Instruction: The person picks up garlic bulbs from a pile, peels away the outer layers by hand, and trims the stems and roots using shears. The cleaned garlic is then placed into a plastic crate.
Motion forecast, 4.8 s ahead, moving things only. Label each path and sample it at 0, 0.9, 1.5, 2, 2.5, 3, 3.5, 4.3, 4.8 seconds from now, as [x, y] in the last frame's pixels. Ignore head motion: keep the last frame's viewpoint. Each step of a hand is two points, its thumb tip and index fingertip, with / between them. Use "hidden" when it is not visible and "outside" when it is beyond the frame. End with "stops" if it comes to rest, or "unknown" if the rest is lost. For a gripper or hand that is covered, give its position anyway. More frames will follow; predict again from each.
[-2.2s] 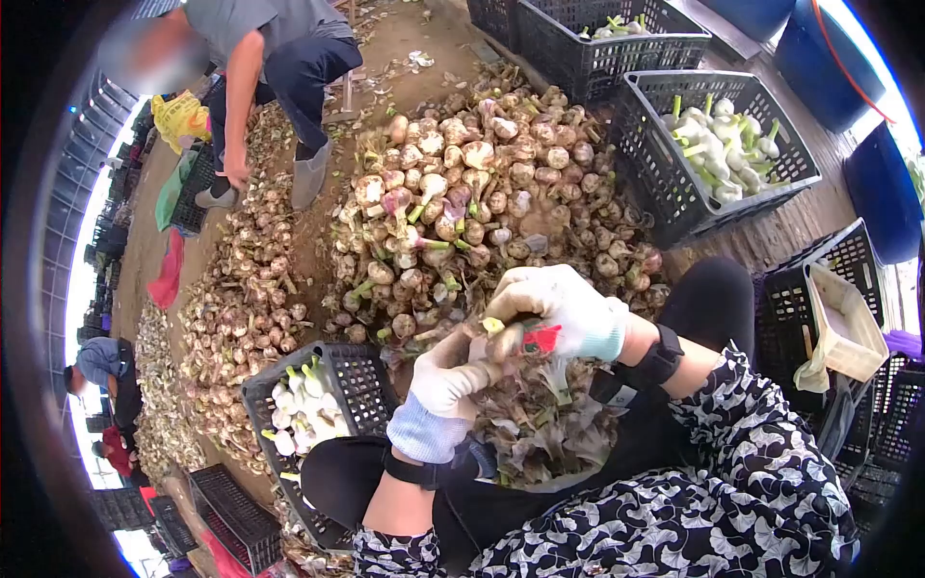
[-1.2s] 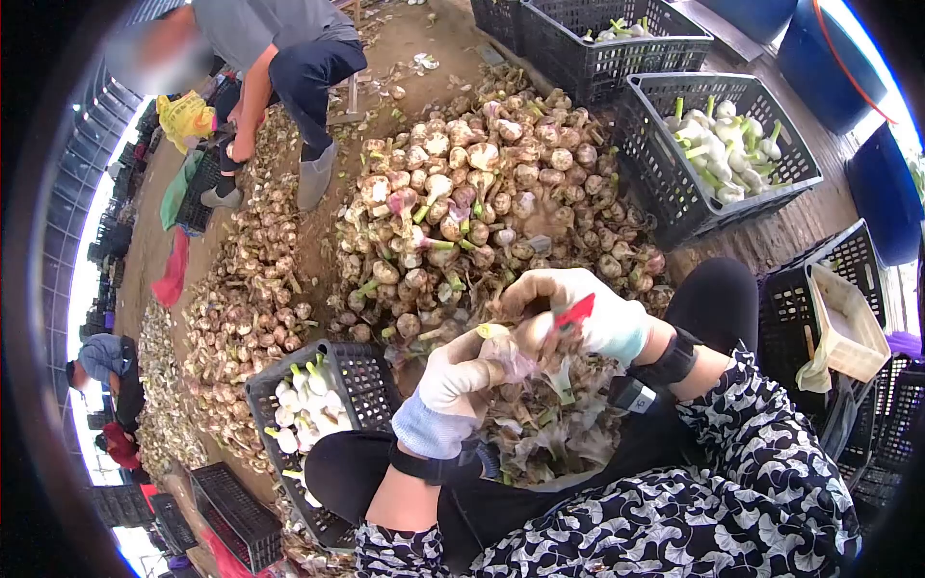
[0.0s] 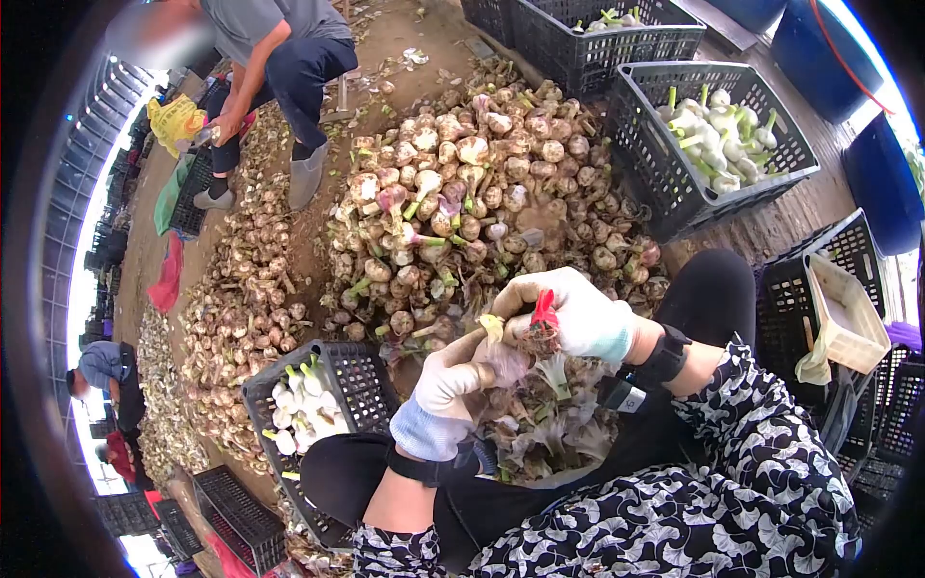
purple-streaked garlic bulb: [502, 358] [476, 342] [457, 337] [467, 347] [463, 344] [464, 345] [477, 345] [418, 337] [407, 334]
small cutter with red ribbon: [543, 321] [602, 200] [533, 265] [519, 304] [527, 330] [537, 288] [530, 309] [510, 325] [467, 390]
left hand: [488, 380]/[504, 321] [475, 343]/[466, 296] [465, 374]/[434, 285] [481, 366]/[456, 298] [475, 361]/[453, 303] [473, 363]/[448, 300] [478, 366]/[464, 301] [376, 318]/[405, 313] [403, 321]/[423, 322]
right hand: [508, 334]/[499, 318] [576, 192]/[552, 211] [505, 271]/[503, 274] [485, 310]/[501, 310] [481, 335]/[500, 319] [508, 300]/[508, 290] [504, 320]/[507, 320] [495, 326]/[484, 300] [442, 369]/[425, 339]

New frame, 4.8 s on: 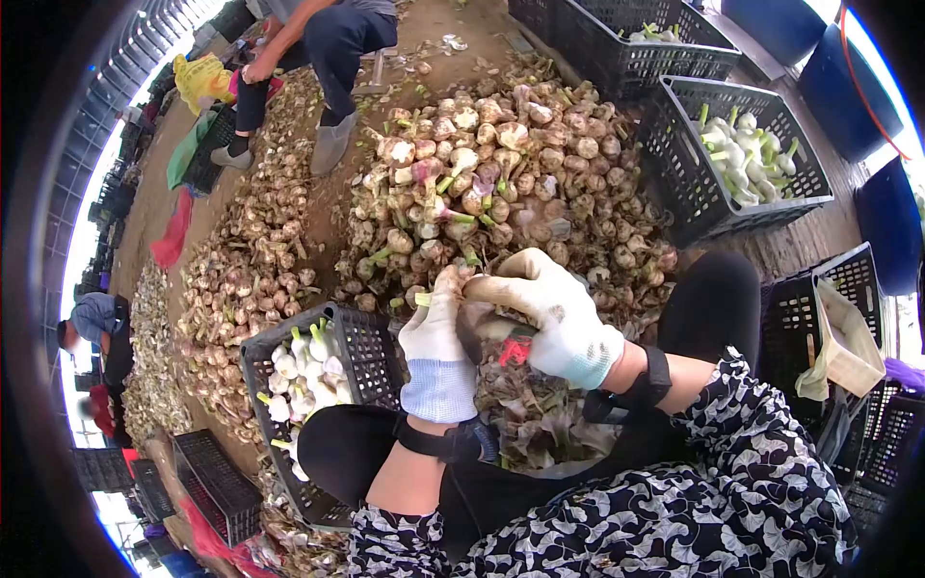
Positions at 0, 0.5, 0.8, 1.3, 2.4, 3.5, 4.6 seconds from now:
purple-streaked garlic bulb: [454, 289] [444, 315] [441, 328] [434, 336] [273, 344] hidden hidden
small cutter with red ribbon: [513, 351] [544, 319] [499, 328] [550, 294] [625, 124] [541, 327] [564, 268]
left hand: [450, 276]/[467, 282] [415, 286]/[429, 289] [431, 296]/[440, 309] [401, 302]/[417, 317] [258, 329]/[266, 340] [477, 272]/[509, 281] [526, 307]/[472, 259]
right hand: [488, 328]/[477, 293] [513, 321]/[517, 297] [459, 338]/[452, 308] [493, 335]/[485, 313] [567, 177]/[555, 166] [537, 302]/[491, 260] [524, 260]/[507, 262]

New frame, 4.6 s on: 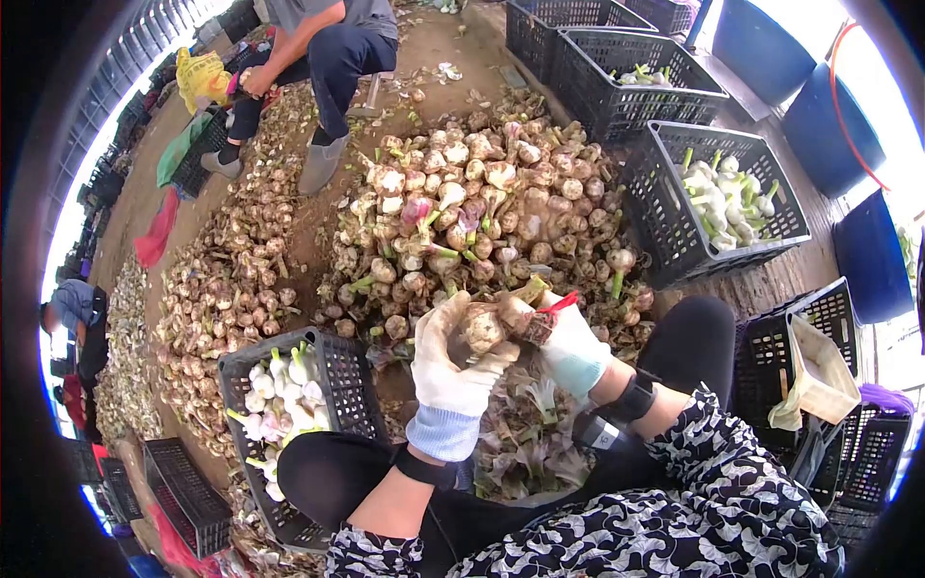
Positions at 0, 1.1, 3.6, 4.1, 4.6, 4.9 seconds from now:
large garlic bulb with green stem: [622, 262] [622, 262] [625, 251] [478, 358] [480, 334] [482, 332]
small cutter with red ribbon: [549, 314] [546, 320] hidden [515, 355] [562, 304] [546, 313]
left hand: [510, 347]/[461, 300] [483, 340]/[459, 296] [424, 360]/[408, 341] [425, 355]/[455, 340] [507, 356]/[448, 301] [516, 355]/[457, 298]
right hand: [511, 305]/[494, 305] [516, 334]/[505, 335] [603, 295]/[607, 283] [525, 328]/[488, 300] [514, 297]/[501, 295] [504, 307]/[497, 290]

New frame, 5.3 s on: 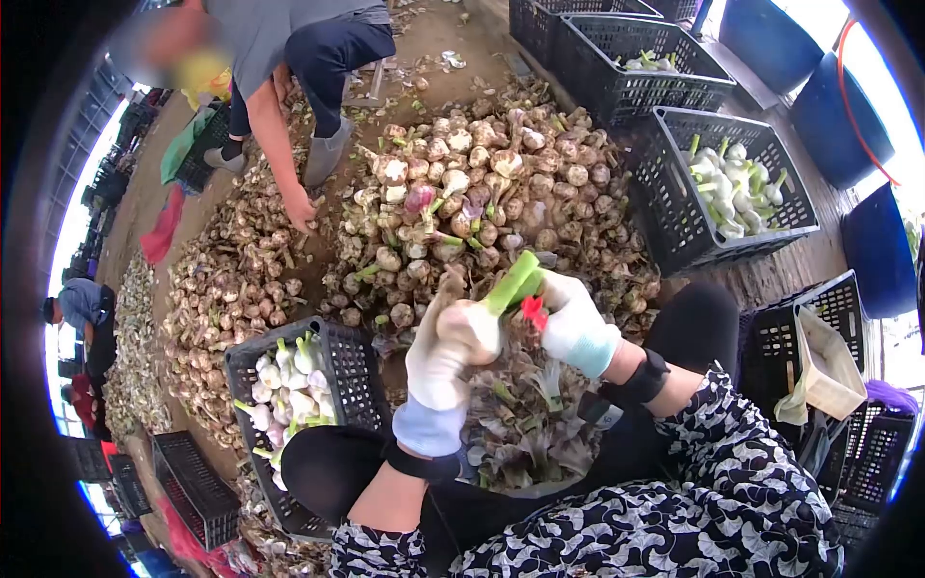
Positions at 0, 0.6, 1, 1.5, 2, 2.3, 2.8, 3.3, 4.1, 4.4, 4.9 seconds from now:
large garlic bulb with green stem: [471, 328] [493, 331] [487, 348] [497, 353] [502, 334] [506, 345] [500, 342] [499, 342] [468, 353] [470, 337] [459, 360]
small cutter with red ribbon: [532, 312] [565, 278] [599, 229] [554, 306] [554, 316] [563, 310] [556, 303] [543, 321] [539, 323] [561, 276] [535, 368]
left hand: [463, 326]/[455, 289] [490, 338]/[478, 294] [508, 364]/[488, 308] [510, 375]/[485, 308] [511, 353]/[483, 297] [507, 360]/[482, 302] [501, 352]/[477, 303] [496, 351]/[472, 301] [432, 300]/[449, 284] [443, 316]/[449, 293] [415, 309]/[432, 289]
right hand: [511, 314]/[501, 293] [539, 294]/[526, 289] [562, 256]/[553, 255] [524, 310]/[531, 301] [536, 317]/[538, 305] [526, 319]/[549, 327] [542, 311]/[545, 302] [538, 319]/[538, 305] [505, 323]/[500, 310] [537, 288]/[530, 282] [505, 376]/[496, 320]

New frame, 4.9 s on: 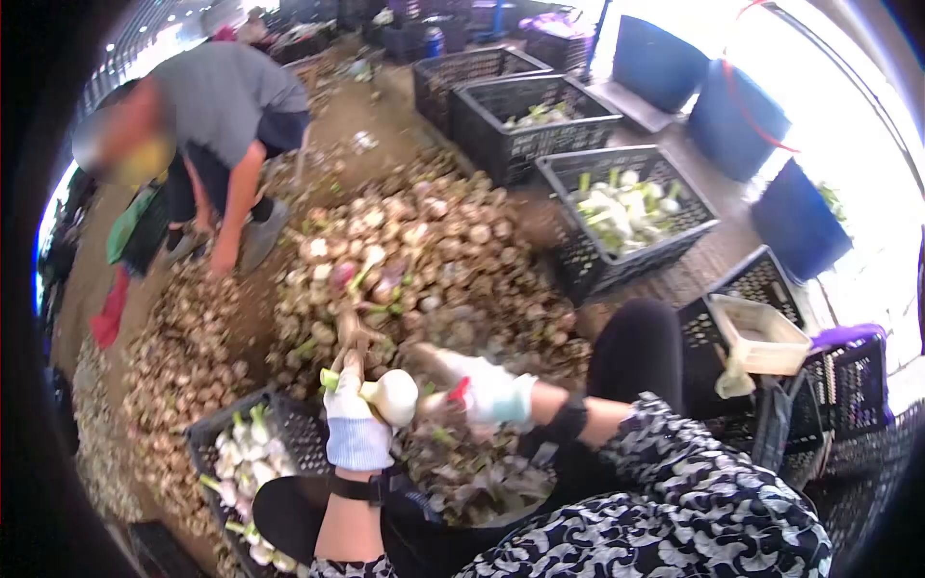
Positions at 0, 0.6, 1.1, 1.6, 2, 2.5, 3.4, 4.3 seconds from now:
small cutter with red ribbon: [457, 393] [515, 251] [495, 369] [483, 388] [467, 373] [492, 331] [480, 320] [500, 305]
left hand: [348, 356]/[360, 339] [321, 357]/[332, 344] [356, 338]/[363, 327] [374, 342]/[379, 330] [414, 344]/[414, 339] [434, 355]/[405, 327] [465, 373]/[413, 323] [463, 370]/[409, 319]
right hand: [432, 403]/[417, 359] [509, 284]/[500, 277] [510, 367]/[514, 354] [496, 387]/[491, 367] [452, 364]/[430, 311] [452, 333]/[448, 326] [449, 337]/[447, 344] [456, 309]/[448, 332]

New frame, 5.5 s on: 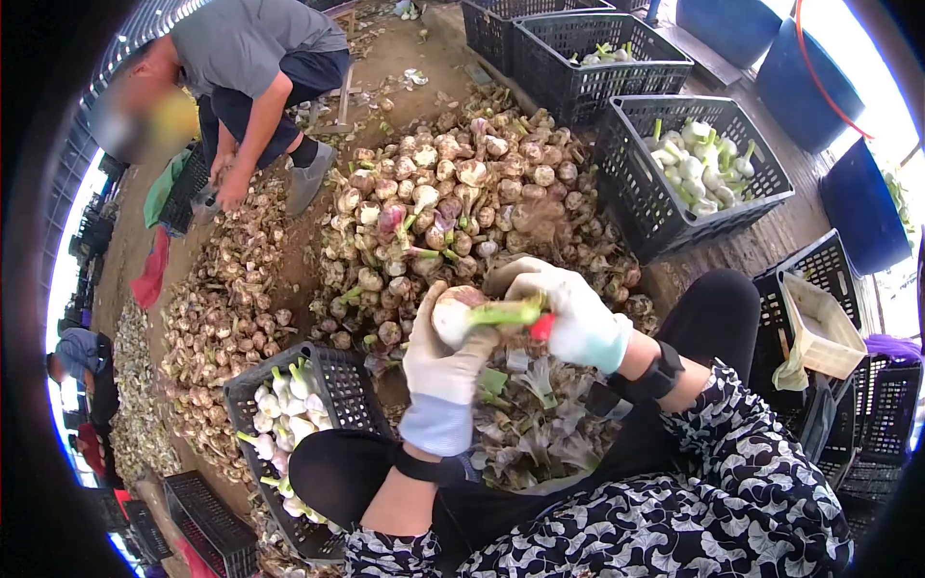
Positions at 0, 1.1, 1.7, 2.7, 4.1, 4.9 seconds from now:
garlic bulb with long green stem: [462, 316] [495, 354] [490, 358] [464, 352] [458, 358] [417, 360]
small cutter with red ribbon: [542, 327] [551, 305] [551, 275] [537, 292] [505, 344] [534, 282]
left hand: [478, 324]/[445, 286] [503, 375]/[490, 310] [486, 383]/[491, 314] [427, 318]/[452, 299] [408, 316]/[438, 302] [379, 326]/[396, 306]
right hand: [510, 321]/[507, 305] [512, 318]/[521, 322] [522, 301]/[524, 295] [510, 295]/[508, 299] [479, 344]/[483, 321] [509, 291]/[491, 289]

